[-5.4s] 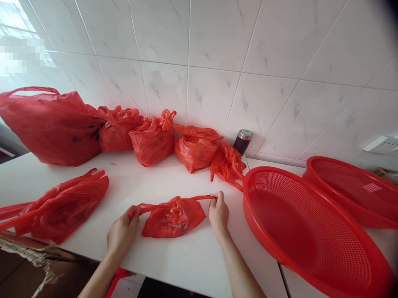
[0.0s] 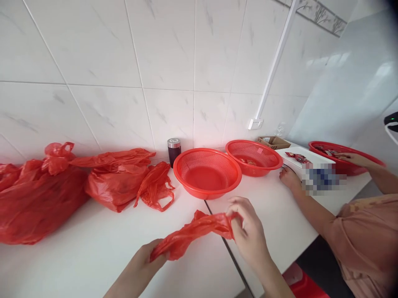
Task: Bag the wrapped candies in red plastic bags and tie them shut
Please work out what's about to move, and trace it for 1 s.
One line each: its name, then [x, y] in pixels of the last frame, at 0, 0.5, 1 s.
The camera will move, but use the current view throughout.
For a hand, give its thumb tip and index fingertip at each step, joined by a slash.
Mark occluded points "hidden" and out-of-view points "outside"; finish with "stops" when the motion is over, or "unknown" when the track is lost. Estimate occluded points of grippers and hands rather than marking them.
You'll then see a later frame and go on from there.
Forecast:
thin red plastic bag: [194, 231] [178, 241] [169, 251]
left hand: [166, 250]/[171, 256] [153, 238]/[158, 250] [137, 238]/[143, 222]
right hand: [233, 224]/[227, 223] [204, 250]/[197, 252] [204, 243]/[200, 220]

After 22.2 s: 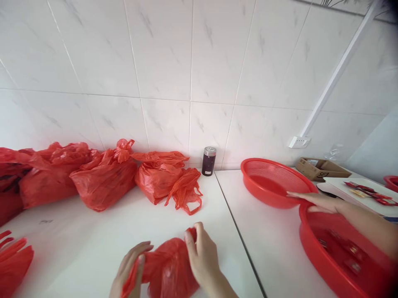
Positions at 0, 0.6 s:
thin red plastic bag: [169, 269] [175, 262]
left hand: [144, 255]/[150, 251] [155, 251]/[161, 253]
right hand: [188, 235]/[191, 239] [193, 225]/[192, 230]

